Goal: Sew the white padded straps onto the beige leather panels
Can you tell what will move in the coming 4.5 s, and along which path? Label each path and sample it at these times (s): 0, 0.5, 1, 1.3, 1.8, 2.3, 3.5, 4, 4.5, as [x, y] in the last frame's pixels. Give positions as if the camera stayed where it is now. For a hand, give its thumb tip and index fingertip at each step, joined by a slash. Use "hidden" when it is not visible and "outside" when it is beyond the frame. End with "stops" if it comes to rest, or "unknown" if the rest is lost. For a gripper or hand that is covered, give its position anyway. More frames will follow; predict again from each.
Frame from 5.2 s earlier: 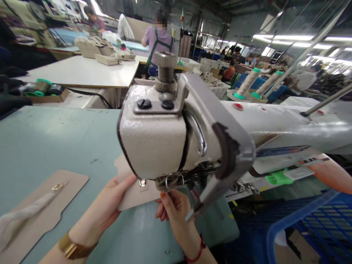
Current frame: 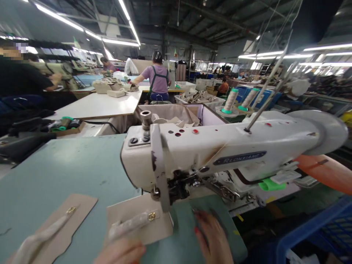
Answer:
beige leather panel with white padded strap: [137, 221] [125, 223] [116, 230] [115, 226] [115, 221] [112, 221] [112, 221] [116, 213] [118, 207]
right hand: [199, 229]/[195, 217] [162, 213]/[162, 229] [164, 212]/[165, 228] [164, 207]/[161, 221] [162, 222]/[157, 240] [162, 216]/[157, 240] [163, 217]/[163, 244] [162, 206]/[161, 228] [160, 198]/[159, 217]

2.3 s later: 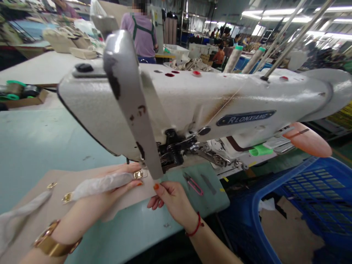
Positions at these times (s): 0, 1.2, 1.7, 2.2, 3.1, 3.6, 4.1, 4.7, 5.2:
beige leather panel with white padded strap: [102, 191] [103, 191] [105, 184] [106, 178] [120, 180] [121, 183] [121, 181] stops
right hand: [156, 182]/[152, 202] [157, 183]/[158, 204] [155, 175]/[156, 192] [153, 168]/[153, 184] [161, 174]/[158, 185] [163, 188]/[159, 192] [161, 192]/[157, 197] [164, 184]/[160, 189] [154, 170]/[148, 189]

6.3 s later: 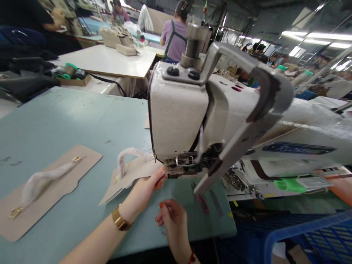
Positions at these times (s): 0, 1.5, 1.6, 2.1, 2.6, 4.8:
beige leather panel with white padded strap: [134, 175] [137, 203] [137, 203] [134, 195] [134, 214] [154, 221]
left hand: [165, 171]/[162, 179] [169, 197]/[172, 210] [157, 190]/[158, 189] unknown
right hand: [162, 201]/[159, 207] [180, 194]/[173, 191] [175, 187]/[165, 182] [159, 174]/[150, 181] [161, 177]/[159, 190] [164, 203]/[165, 215]

